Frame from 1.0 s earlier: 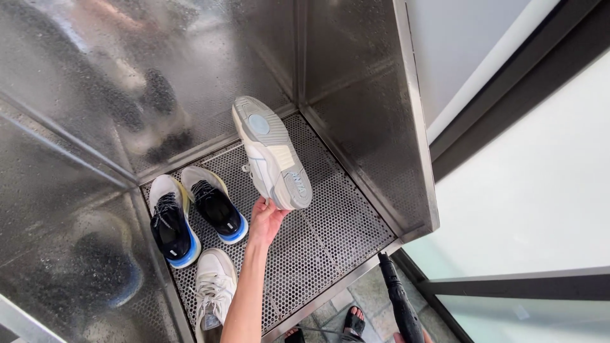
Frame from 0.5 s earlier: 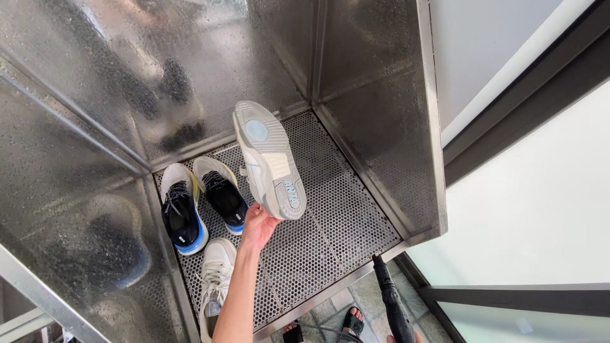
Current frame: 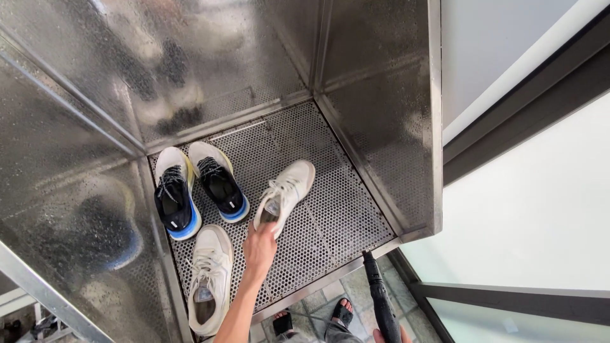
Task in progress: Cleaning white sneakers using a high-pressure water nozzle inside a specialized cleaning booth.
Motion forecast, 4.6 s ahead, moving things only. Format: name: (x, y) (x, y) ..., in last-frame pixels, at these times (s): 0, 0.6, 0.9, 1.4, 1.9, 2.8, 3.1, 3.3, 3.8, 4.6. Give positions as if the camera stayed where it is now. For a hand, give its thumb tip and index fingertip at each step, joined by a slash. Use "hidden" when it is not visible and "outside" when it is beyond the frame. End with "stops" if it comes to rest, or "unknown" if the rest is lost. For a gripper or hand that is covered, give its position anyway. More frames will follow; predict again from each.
white sneaker: (284, 195) (283, 219) (285, 233) (290, 226) (296, 220) (289, 225) (287, 224) (287, 226) (286, 226) (290, 254)
black pressure washer spray gun: (380, 300) (381, 284) (383, 282) (368, 304) (359, 303) (378, 281) (394, 279) (386, 285) (376, 284) (379, 290)
left hand: (271, 232)/(273, 224) (263, 261)/(266, 250) (260, 268)/(262, 265) (266, 254)/(266, 250) (270, 248)/(268, 247) (257, 253)/(259, 249) (281, 255)/(260, 251) (280, 226)/(256, 248) (279, 220)/(269, 246) (298, 267)/(298, 265)
right hand: (376, 328)/(386, 318) (382, 315)/(390, 305) (385, 309)/(394, 305) (384, 336)/(387, 314) (382, 337)/(384, 321) (382, 312)/(393, 305) (394, 310)/(405, 308) (389, 315)/(399, 307) (377, 314)/(389, 306) (390, 322)/(397, 312)

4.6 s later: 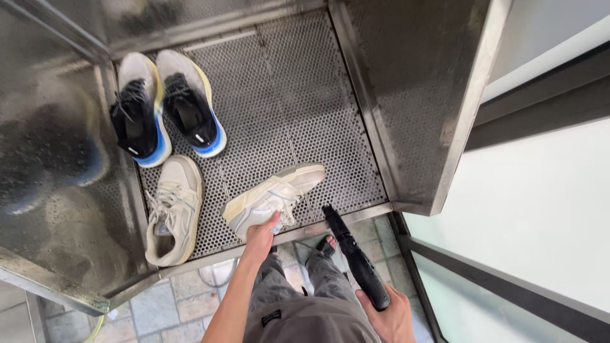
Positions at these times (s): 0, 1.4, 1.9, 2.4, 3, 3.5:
white sneaker: (271, 199) (284, 162) (284, 163) (286, 158) (301, 142) (303, 144)
black pressure washer spray gun: (356, 258) (353, 253) (336, 240) (370, 237) (348, 256) (349, 252)
left hand: (276, 215)/(278, 212) (282, 171)/(287, 171) (283, 173)/(287, 173) (293, 173)/(287, 163) (294, 148)/(290, 142) (297, 153)/(291, 146)
right hand: (358, 293)/(369, 283) (354, 287)/(365, 277) (340, 277)/(358, 266) (359, 272)/(369, 266) (342, 290)/(355, 284) (345, 286)/(354, 285)

